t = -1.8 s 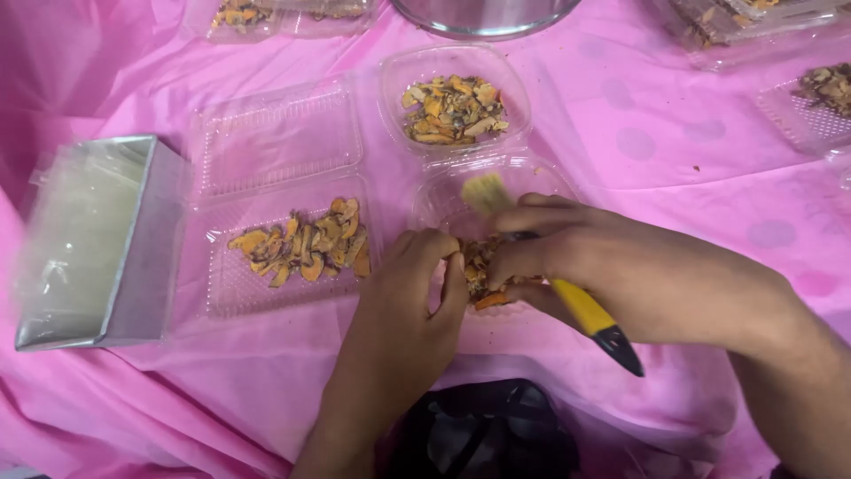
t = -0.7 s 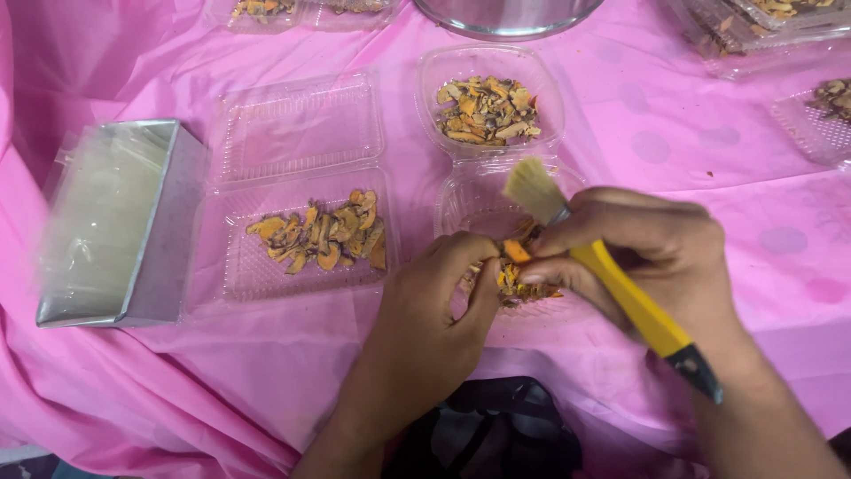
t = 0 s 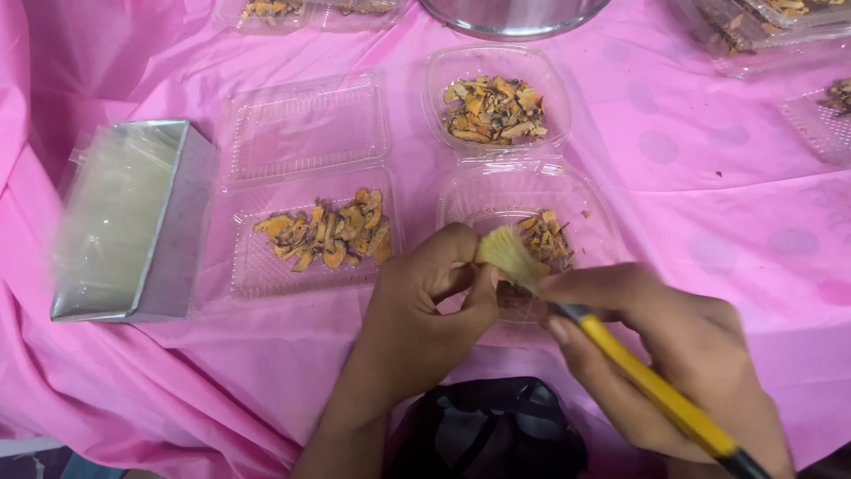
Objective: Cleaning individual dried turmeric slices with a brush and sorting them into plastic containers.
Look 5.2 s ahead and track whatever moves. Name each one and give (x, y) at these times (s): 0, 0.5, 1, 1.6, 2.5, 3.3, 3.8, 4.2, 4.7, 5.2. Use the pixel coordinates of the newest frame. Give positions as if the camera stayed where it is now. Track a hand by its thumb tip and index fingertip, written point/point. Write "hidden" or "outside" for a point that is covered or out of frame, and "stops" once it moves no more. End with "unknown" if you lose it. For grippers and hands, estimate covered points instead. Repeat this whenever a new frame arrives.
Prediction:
yellow-handled brush: (612, 349) (624, 373) (608, 373) (600, 323) (631, 376) (596, 372) (623, 282) (557, 280) (601, 261) (614, 299)
oblong orange turmeric slice: (502, 263) (482, 240) (481, 243) (520, 270) (503, 258) (499, 254) (321, 219) hidden hidden hidden
round yellow turmeric slice: hidden hidden hidden hidden hidden hidden (498, 280) (504, 278) (510, 277) (517, 275)
left hand: (494, 275)/(479, 292) (479, 256)/(487, 257) (473, 255)/(480, 262) (510, 285)/(519, 286) (495, 268)/(500, 276) (490, 264)/(497, 275) (318, 234)/(312, 228) (461, 256)/(442, 272) (470, 269)/(474, 266) (507, 284)/(494, 304)
right hand: (560, 327)/(551, 290) (566, 335)/(587, 307) (557, 331)/(550, 329) (534, 288)/(528, 276) (588, 344)/(583, 318) (552, 343)/(541, 309) (579, 256)/(545, 243) (551, 295)/(491, 285) (525, 261)/(520, 254) (557, 264)/(545, 242)

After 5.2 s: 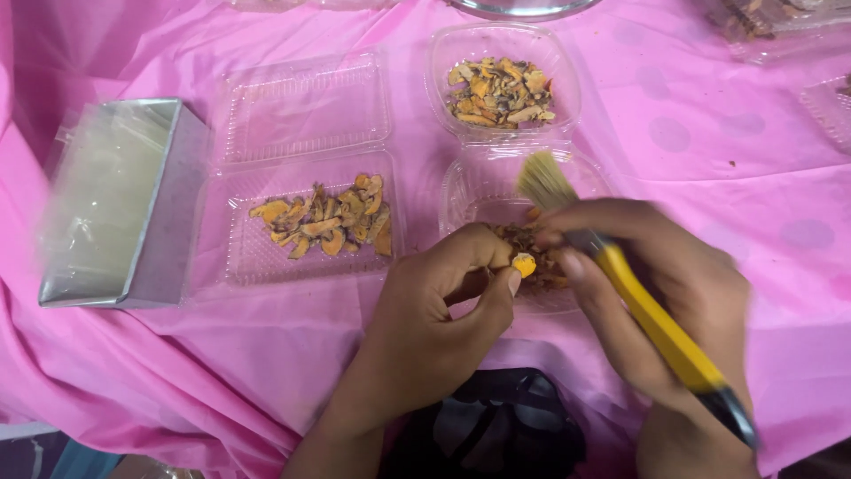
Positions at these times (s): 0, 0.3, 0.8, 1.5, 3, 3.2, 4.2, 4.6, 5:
yellow-handled brush: (629, 291) (663, 341) (649, 352) (608, 308) (692, 331) (676, 336) (649, 261) (582, 250) (606, 259)
round yellow turmeric slice: (524, 265) (510, 255) (502, 246) (519, 266) (515, 245) (507, 233) (386, 195) (339, 179) (339, 179)
left hand: (514, 274)/(501, 295) (498, 266)/(484, 291) (497, 260)/(494, 274) (507, 274)/(502, 292) (491, 269)/(494, 274) (495, 256)/(501, 255) (431, 231)/(419, 196) (468, 245)/(459, 277) (466, 242)/(459, 267)
right hand: (569, 254)/(556, 230) (612, 306)/(581, 285) (585, 328)/(595, 297) (532, 273)/(550, 246) (643, 290)/(644, 250) (613, 294)/(618, 273) (594, 320)/(565, 254) (523, 272)/(520, 255) (530, 250)/(531, 260)

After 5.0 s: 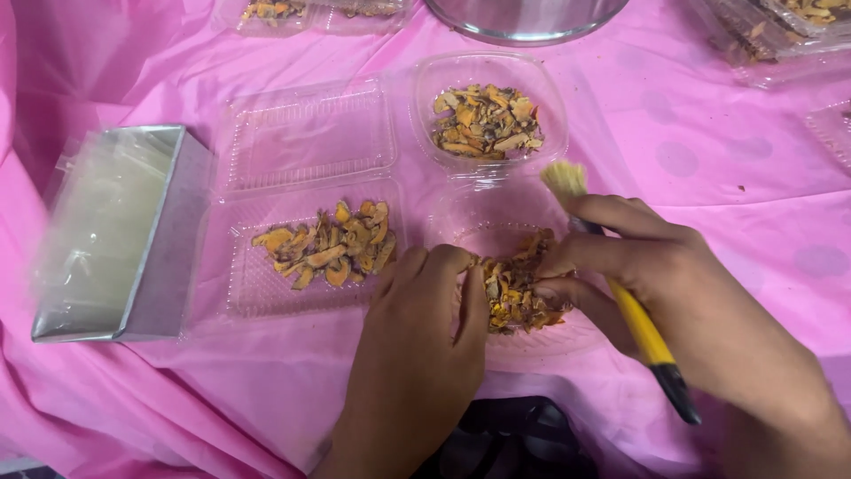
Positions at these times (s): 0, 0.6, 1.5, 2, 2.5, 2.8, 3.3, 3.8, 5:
yellow-handled brush: (622, 295) (651, 313) (648, 374) (711, 353) (624, 367) (586, 340) (621, 354) (674, 383) (606, 389)
thin pale turmeric slice: hidden (532, 281) (504, 277) (511, 279) (483, 268) (506, 281) (532, 297) (504, 284) (487, 257)
left hand: (475, 277)/(468, 303) (520, 305)/(529, 307) (495, 312)/(499, 317) (496, 298)/(507, 301) (477, 280)/(486, 287) (498, 300)/(501, 312) (520, 307)/(528, 307) (495, 297)/(495, 302) (484, 279)/(487, 281)
right hand: (542, 286)/(544, 297) (547, 298)/(546, 277) (569, 355)/(574, 312) (641, 323)/(668, 266) (567, 330)/(546, 313) (513, 322)/(523, 279) (541, 314)/(527, 298) (633, 379)/(698, 301) (582, 367)/(585, 335)

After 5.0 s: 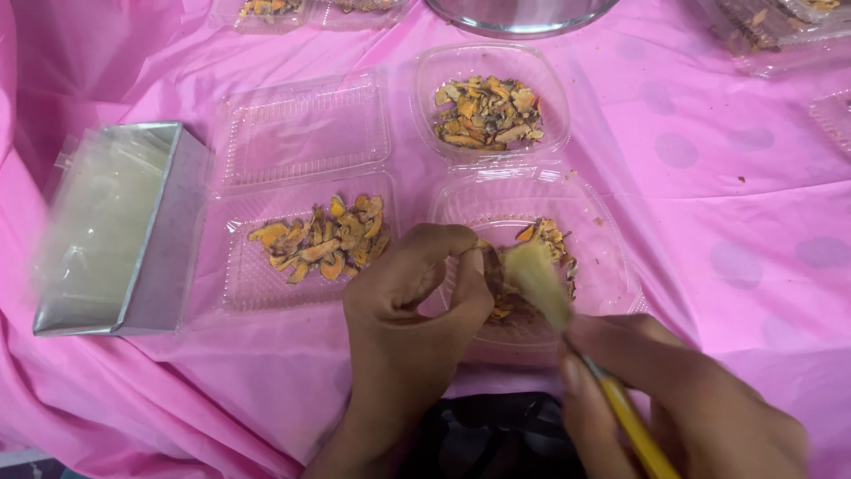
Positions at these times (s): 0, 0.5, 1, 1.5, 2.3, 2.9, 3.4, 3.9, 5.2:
yellow-handled brush: (598, 379) (601, 376) (637, 261) (563, 254) (540, 257) (624, 294) (668, 351) (606, 380) (613, 329)
small yellow turmeric slice: hidden hidden hidden hidden hidden (518, 261) (507, 266) (495, 259) (521, 277)
left hand: (478, 269)/(480, 270) (482, 272)/(491, 257) (348, 244)/(373, 241) (437, 266)/(437, 238) (445, 281)/(454, 260) (506, 276)/(514, 279) (496, 282)/(482, 306) (490, 273)/(481, 302) (506, 296)/(500, 316)
right hand: (575, 357)/(578, 325) (550, 363)/(534, 317) (591, 254)/(548, 227) (521, 274)/(489, 253) (498, 282)/(482, 278) (532, 262)/(531, 256) (627, 345)/(639, 261) (560, 348)/(547, 328) (530, 295)/(528, 251)

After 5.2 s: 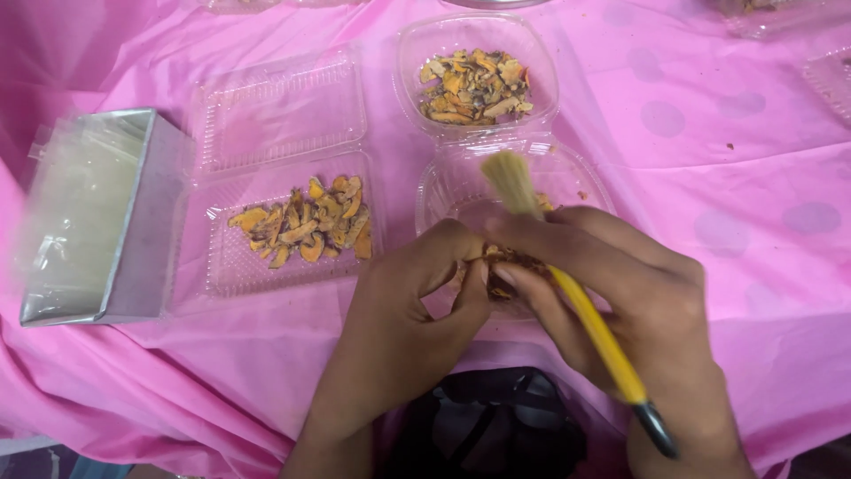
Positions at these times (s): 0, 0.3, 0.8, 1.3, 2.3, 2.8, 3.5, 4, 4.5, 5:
yellow-handled brush: (577, 301) (587, 307) (576, 323) (606, 354) (610, 326) (693, 255) (623, 225) (553, 198) (546, 196) (578, 242)
small yellow turmeric slice: (489, 253) (487, 247) (479, 249) (462, 259) (451, 221) (369, 201) hidden hidden hidden hidden
left hand: (478, 273)/(471, 292) (478, 262)/(476, 274) (472, 273)/(472, 291) (464, 283)/(439, 305) (444, 242)/(445, 249) (363, 225)/(369, 211) (432, 247)/(425, 273) (412, 270)/(429, 256) (414, 280)/(426, 253) (460, 263)/(473, 250)
right hand: (497, 269)/(492, 225) (512, 262)/(504, 245) (502, 280)/(500, 268) (532, 330)/(538, 289) (533, 282)/(519, 249) (622, 194)/(632, 163) (580, 187)/(554, 173) (531, 217)/(500, 199) (555, 207)/(513, 212) (484, 253)/(476, 239)

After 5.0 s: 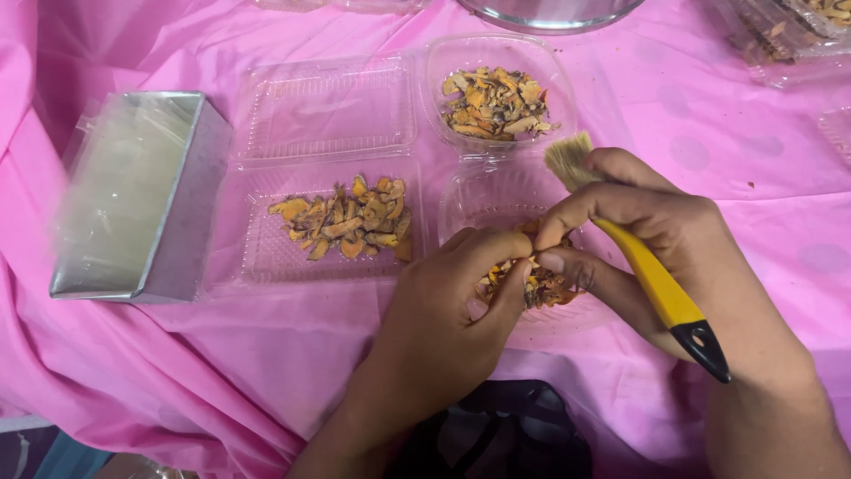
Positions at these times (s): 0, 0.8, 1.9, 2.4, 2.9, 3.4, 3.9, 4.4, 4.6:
yellow-handled brush: (638, 258) (644, 346) (604, 321) (644, 325) (653, 373) (608, 386) (693, 271) (589, 224) (591, 224)
small orange turmeric slice: (533, 253) (499, 238) (533, 274) (549, 280) (519, 253) (523, 254) hidden hidden hidden
left hand: (524, 269)/(536, 258) (493, 253)/(503, 252) (524, 282)/(532, 289) (537, 293)/(545, 296) (508, 265)/(520, 264) (511, 260)/(522, 272) (357, 201)/(359, 204) (476, 258)/(467, 262) (476, 256)/(469, 265)
right hand: (540, 262)/(536, 248) (600, 328)/(615, 291) (550, 272)/(555, 259) (561, 290)/(551, 276) (611, 336)/(631, 303) (557, 355)/(557, 329) (648, 227)/(616, 210) (571, 238)/(533, 222) (565, 244)/(537, 227)

